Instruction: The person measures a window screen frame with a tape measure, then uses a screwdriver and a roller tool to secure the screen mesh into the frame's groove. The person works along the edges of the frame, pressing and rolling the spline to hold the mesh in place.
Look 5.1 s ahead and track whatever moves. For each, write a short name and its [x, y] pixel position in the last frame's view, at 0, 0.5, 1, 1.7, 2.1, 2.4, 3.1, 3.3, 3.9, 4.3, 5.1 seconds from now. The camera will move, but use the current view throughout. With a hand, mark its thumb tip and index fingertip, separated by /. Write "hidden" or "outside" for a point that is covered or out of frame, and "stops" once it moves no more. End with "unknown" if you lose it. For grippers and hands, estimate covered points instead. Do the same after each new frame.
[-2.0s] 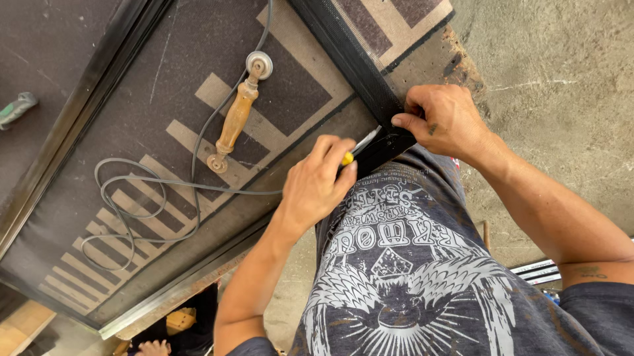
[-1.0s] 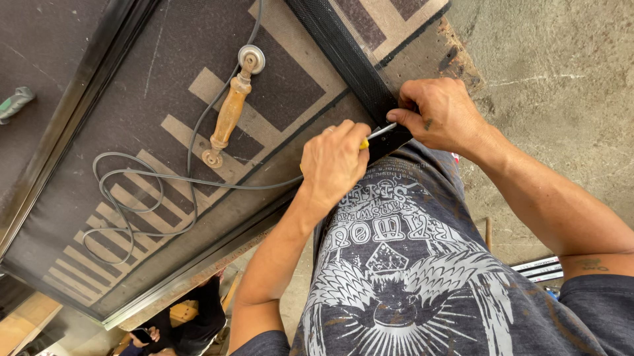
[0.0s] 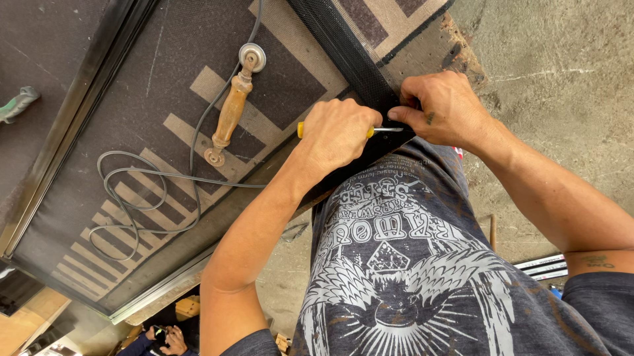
yellow and gray screwdriver: [350, 131] [351, 127] [359, 128] [331, 169] [336, 156] [338, 154] [347, 153] [345, 153] [344, 153] [349, 152] [350, 164]
left hand: [363, 131]/[372, 129] [362, 129]/[373, 127] [370, 130]/[376, 121] [344, 179]/[347, 149] [337, 166]/[345, 140] [333, 166]/[348, 141] [344, 175]/[346, 152] [348, 160]/[355, 133] [339, 169]/[356, 137] [346, 167]/[361, 134] [359, 165]/[365, 131]

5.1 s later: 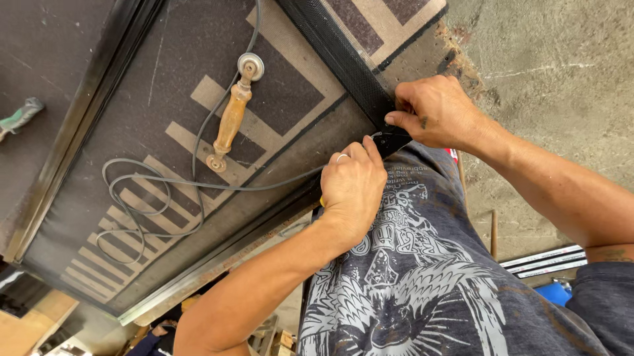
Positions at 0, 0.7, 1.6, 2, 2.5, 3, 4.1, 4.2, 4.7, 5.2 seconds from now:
yellow and gray screwdriver: [349, 171] [337, 159] [341, 166] [344, 162] [342, 159] [244, 111] [252, 122] stops
gray rubber spline cord: [168, 184] [168, 184] [168, 184] [168, 184] [168, 184] [168, 184] [283, 166] [303, 160] [315, 151] [313, 148]
left hand: [357, 171]/[363, 138] [336, 174]/[355, 144] [337, 183]/[351, 149] [351, 173]/[358, 141] [341, 175]/[352, 147] [253, 129]/[237, 106] [411, 141]/[389, 135] [406, 139]/[386, 133] [414, 135]/[392, 127] [410, 132]/[391, 123]
right hand: [388, 121]/[408, 113] [389, 124]/[409, 119] [390, 122]/[408, 115] [388, 120]/[409, 112] [387, 123]/[405, 111] [391, 114]/[408, 105] [399, 102]/[414, 101] stops

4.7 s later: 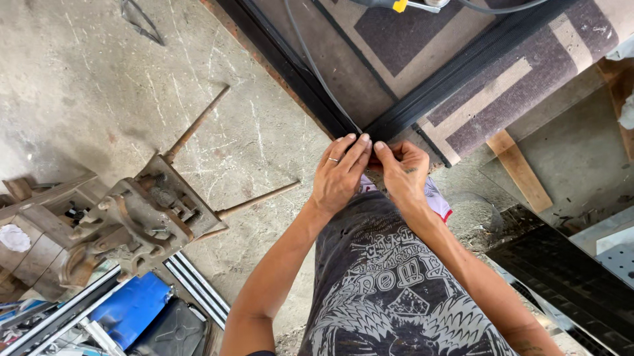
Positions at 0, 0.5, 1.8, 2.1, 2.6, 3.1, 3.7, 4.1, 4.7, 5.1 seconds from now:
wooden-handled spline roller: [432, 3] [432, 3] [407, 42] [493, 107] [394, 26] outside [409, 142] [408, 142] [411, 161] [390, 137]
gray rubber spline cord: [311, 61] [314, 58] [306, 41] [314, 60] [309, 60] [305, 57] [301, 62] [293, 57] [284, 60] [282, 51]
right hand: [381, 143]/[382, 155] [382, 146]/[381, 155] [392, 68]/[387, 29] [478, 118]/[471, 93] [371, 107]/[388, 56] [385, 1]/outside [388, 146]/[394, 133] [381, 149]/[395, 136] [373, 146]/[389, 135] [360, 135]/[375, 123]

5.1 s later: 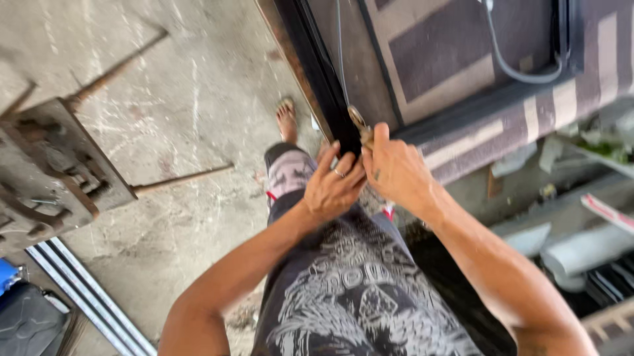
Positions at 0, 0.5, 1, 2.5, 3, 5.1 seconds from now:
wooden-handled spline roller: [384, 158] [385, 157] [383, 142] [401, 149] [376, 115] [373, 110]
gray rubber spline cord: [341, 54] [341, 54] [341, 54] [338, 8] outside outside
left hand: [359, 185]/[367, 166] [360, 188]/[368, 171] [363, 184]/[367, 171] [326, 28]/outside [329, 17]/outside outside
right hand: [367, 152]/[385, 144] [367, 153]/[383, 143] [365, 139]/[382, 130] [384, 150]/[392, 126] [356, 102]/[365, 94] [352, 97]/[357, 100]

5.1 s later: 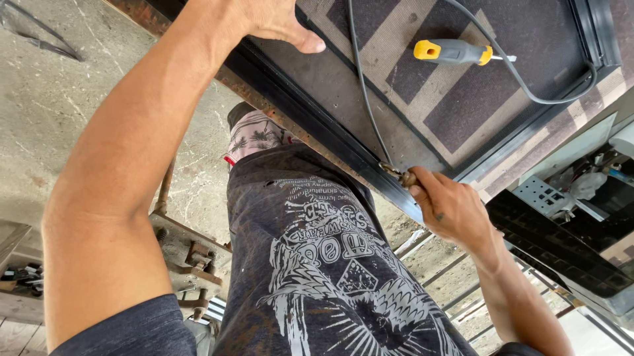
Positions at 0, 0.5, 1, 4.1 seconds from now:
wooden-handled spline roller: [432, 194] [410, 180] [318, 90] outside
right hand: [411, 191]/[412, 181] [382, 172]/[394, 161] [287, 89]/[306, 74] outside

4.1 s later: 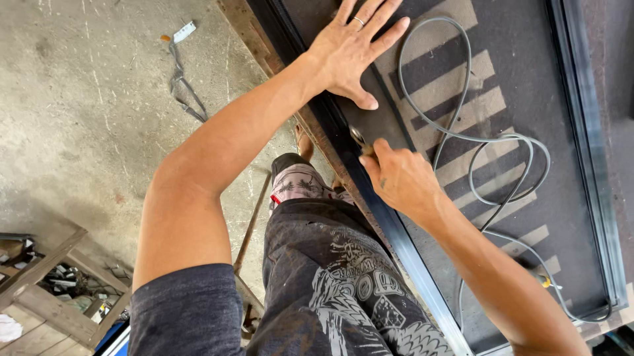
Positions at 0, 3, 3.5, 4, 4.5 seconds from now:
wooden-handled spline roller: [388, 170] [371, 135] [355, 108] outside outside
right hand: [363, 158]/[382, 156] [340, 121]/[352, 120] [326, 89]/[338, 88] outside outside

